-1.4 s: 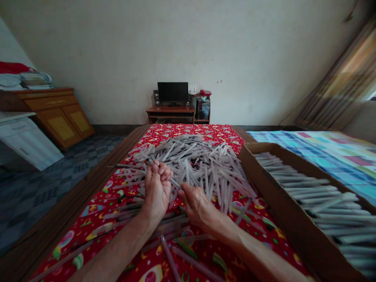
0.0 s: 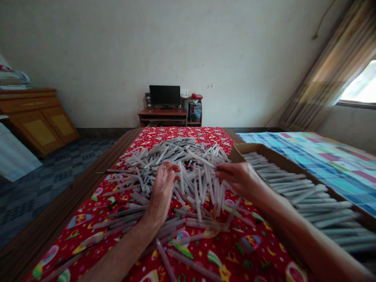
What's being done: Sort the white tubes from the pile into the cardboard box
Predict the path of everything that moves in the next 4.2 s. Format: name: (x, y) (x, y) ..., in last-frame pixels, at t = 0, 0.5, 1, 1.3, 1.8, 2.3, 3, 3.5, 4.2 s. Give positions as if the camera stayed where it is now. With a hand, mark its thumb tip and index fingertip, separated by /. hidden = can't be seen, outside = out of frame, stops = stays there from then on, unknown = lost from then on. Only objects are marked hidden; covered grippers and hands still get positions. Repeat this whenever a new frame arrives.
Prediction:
translucent white pen tube: (203, 161) (236, 164) (266, 167) hidden hidden hidden hidden hidden hidden
translucent white pen tube: hidden hidden hidden hidden hidden (169, 178) (163, 172) stops
left hand: (174, 171)/(172, 163) (177, 177)/(173, 170) (173, 176)/(170, 170) (161, 169)/(158, 162) (173, 180)/(175, 181) (173, 179)/(173, 181) (167, 177)/(171, 173) stops

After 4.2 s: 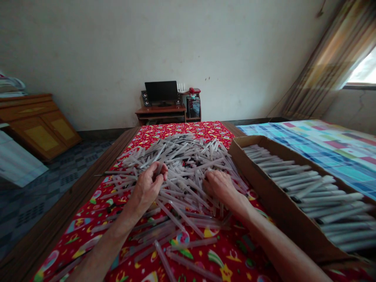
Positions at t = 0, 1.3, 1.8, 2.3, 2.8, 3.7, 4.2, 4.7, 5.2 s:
translucent white pen tube: (159, 171) (162, 171) (164, 172) (164, 175) (168, 177) (171, 180) (170, 178) (168, 175) (167, 175)
left hand: (163, 176)/(166, 171) (168, 169)/(171, 174) (168, 170)/(171, 176) (171, 172)/(172, 178) (175, 175)/(178, 177) (179, 179)/(182, 180) (177, 175)/(182, 177) (175, 175)/(179, 177) (174, 174)/(179, 176)
right hand: (207, 180)/(208, 182) (187, 153)/(185, 154) (197, 160)/(198, 161) (203, 151)/(203, 155) (211, 142)/(212, 144) (209, 142)/(209, 152) (190, 159)/(188, 172) (207, 172)/(206, 173) (206, 172)/(207, 173)

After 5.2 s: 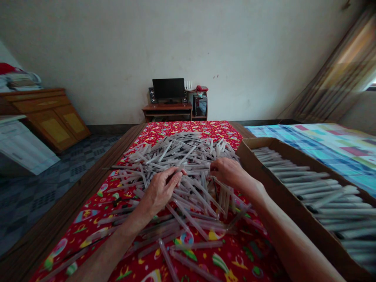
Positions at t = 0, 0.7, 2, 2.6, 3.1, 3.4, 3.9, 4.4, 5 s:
translucent white pen tube: (173, 173) (174, 174) (176, 177) (179, 179) stops
left hand: (181, 173)/(185, 175) (182, 174)/(185, 177) (184, 176)/(187, 179) (187, 179)/(188, 182) (186, 182)/(191, 181) (186, 181)/(190, 179) stops
right hand: (213, 173)/(213, 174) (202, 186)/(202, 187) (198, 165)/(196, 166) (195, 171)/(191, 171) (193, 173)/(196, 180) (194, 168)/(189, 169) (194, 168)/(199, 181) (193, 171)/(195, 177) (193, 175)/(191, 174)

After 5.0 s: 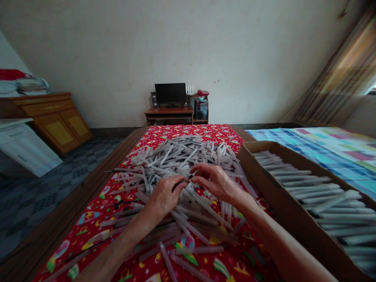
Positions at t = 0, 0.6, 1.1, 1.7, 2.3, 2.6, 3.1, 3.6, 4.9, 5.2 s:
translucent white pen tube: (181, 182) (181, 183) (175, 178) (168, 171) (170, 170) (172, 172) (176, 177) (178, 180) (185, 184) (186, 186)
right hand: (194, 178)/(192, 177) (195, 177)/(192, 180) (202, 168)/(204, 178) (202, 183)/(199, 181) (188, 177)/(189, 175) (186, 178)/(187, 175) (188, 185)/(187, 189) (184, 184)/(189, 195) (197, 190)/(200, 198) (196, 191)/(204, 199)

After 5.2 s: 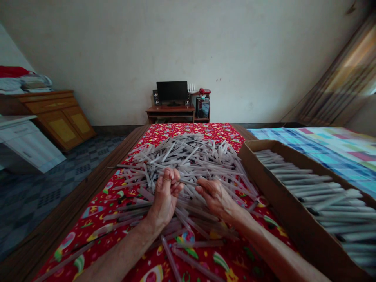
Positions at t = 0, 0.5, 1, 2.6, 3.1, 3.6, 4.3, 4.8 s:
left hand: (171, 169)/(172, 181) (176, 169)/(177, 180) (174, 171)/(175, 185) (178, 177)/(185, 177) (181, 183)/(188, 185) (183, 186)/(189, 188) (181, 172)/(181, 171) (180, 176)/(186, 170)

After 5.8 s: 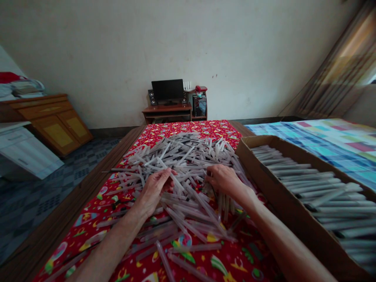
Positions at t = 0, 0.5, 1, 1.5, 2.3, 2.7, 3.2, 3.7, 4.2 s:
translucent white pen tube: (172, 176) (172, 175) (156, 164) (159, 166) (168, 171) (163, 165) stops
left hand: (172, 169)/(176, 174) (175, 172)/(176, 173) (148, 158)/(148, 163) (153, 161)/(153, 166) (166, 168)/(167, 169) (156, 165)/(157, 165) (157, 166)/(156, 168) stops
right hand: (208, 176)/(210, 177) (199, 163)/(197, 164) (198, 160)/(198, 166) (196, 164)/(196, 171) (181, 165)/(173, 153) (178, 168)/(171, 155) (202, 183)/(198, 184) (185, 168)/(181, 166) (181, 168)/(179, 166)

